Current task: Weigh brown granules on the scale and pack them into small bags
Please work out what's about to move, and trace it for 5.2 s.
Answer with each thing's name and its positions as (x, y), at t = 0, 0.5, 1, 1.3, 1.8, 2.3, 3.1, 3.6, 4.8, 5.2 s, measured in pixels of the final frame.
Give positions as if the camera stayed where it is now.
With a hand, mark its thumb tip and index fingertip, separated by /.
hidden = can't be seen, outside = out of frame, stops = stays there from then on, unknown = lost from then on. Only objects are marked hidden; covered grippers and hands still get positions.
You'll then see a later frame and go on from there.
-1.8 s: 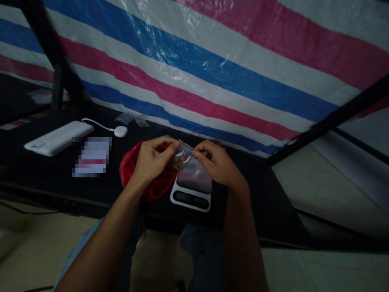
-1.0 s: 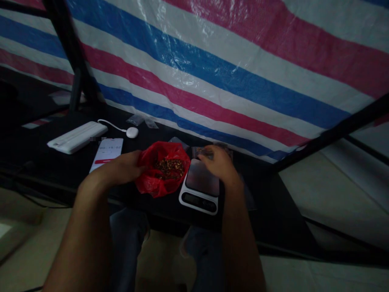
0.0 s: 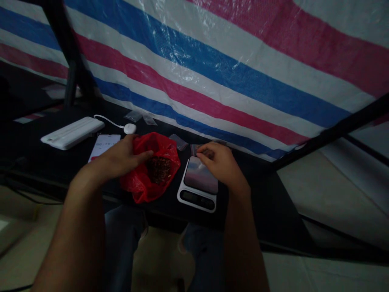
left hand: (156, 153)/(148, 140) (152, 159)/(161, 145) (158, 153)/(165, 151) (162, 173)/(168, 171) (162, 167)/(166, 167) (161, 168)/(166, 168) (162, 167)/(168, 167) (174, 165)/(179, 166) (206, 162)/(212, 158) (205, 162)/(212, 149)
right hand: (195, 156)/(192, 156) (165, 167)/(161, 164) (167, 163)/(165, 164) (169, 163)/(165, 164) (169, 161)/(166, 165) (202, 156)/(198, 157) (201, 158)/(198, 160) (206, 155)/(200, 154) (214, 159)/(211, 157) (213, 157)/(208, 157)

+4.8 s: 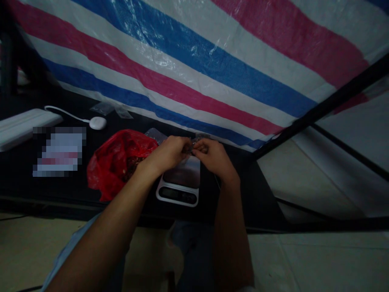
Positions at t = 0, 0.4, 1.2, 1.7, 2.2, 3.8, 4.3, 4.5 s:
left hand: (186, 156)/(193, 151) (185, 156)/(193, 142) unknown
right hand: (194, 152)/(191, 151) (194, 150)/(188, 151) (221, 163)/(220, 164) (227, 187)/(233, 190) (226, 185)/(233, 190) (227, 177)/(236, 187) (222, 183)/(226, 184) (222, 182)/(226, 184)

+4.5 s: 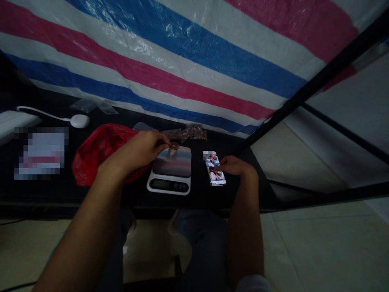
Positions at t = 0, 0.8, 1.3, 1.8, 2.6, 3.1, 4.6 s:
left hand: (166, 146)/(171, 149) (168, 143)/(172, 144) (156, 138)/(164, 139) unknown
right hand: (214, 170)/(218, 171) (207, 150)/(210, 152) (191, 142)/(187, 143) (139, 161)/(135, 165) (140, 161)/(133, 163) (177, 142)/(172, 142) (199, 150)/(193, 148)

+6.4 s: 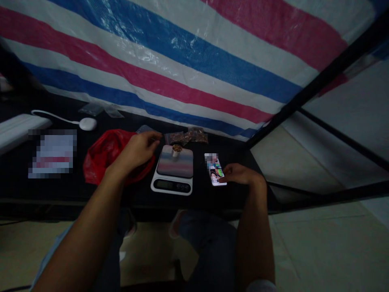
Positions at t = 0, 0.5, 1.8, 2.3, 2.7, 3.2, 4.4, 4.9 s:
small clear zip bag: hidden (147, 132) (156, 144) (154, 145) (155, 145) (157, 145) (162, 148) (156, 146)
small clear measuring cup: (176, 151) (176, 151) (176, 151) (176, 151) (176, 151) (176, 151) (179, 147) (165, 142)
left hand: (159, 141)/(163, 137) (156, 139)/(160, 136) (163, 149)/(160, 132) (162, 149)/(160, 133) (163, 150)/(160, 134) (165, 151)/(162, 135) (172, 156)/(168, 137) (165, 153)/(161, 132)
right hand: (219, 181)/(221, 177) (219, 183)/(222, 175) (219, 183)/(222, 175) (219, 183)/(221, 174) (216, 174)/(220, 174) (211, 155)/(212, 156) (174, 152)/(170, 142) (171, 145)/(155, 137)

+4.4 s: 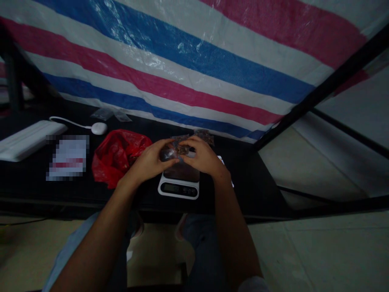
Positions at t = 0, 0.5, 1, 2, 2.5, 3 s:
small clear measuring cup: (185, 151) (172, 147) (172, 147) (178, 150) (185, 157) (187, 160)
left hand: (179, 159)/(175, 140) (172, 157)/(168, 136) (172, 157)/(169, 136) (178, 159)/(175, 136) (172, 152)/(167, 133) (171, 144)/(163, 129)
right hand: (181, 155)/(177, 146) (178, 149)/(163, 141) (180, 149)/(166, 142) (184, 152)/(167, 144) (187, 161)/(182, 150) (222, 177)/(229, 174)

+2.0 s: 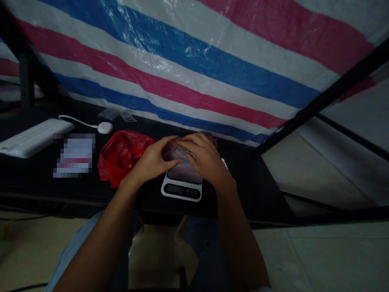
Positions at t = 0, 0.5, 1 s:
small clear measuring cup: (183, 151) (189, 159) (190, 161)
left hand: (182, 161)/(179, 137) (176, 153)/(172, 134) (176, 145)/(168, 130)
right hand: (189, 153)/(173, 145) (190, 163)/(186, 151) (225, 180)/(231, 177)

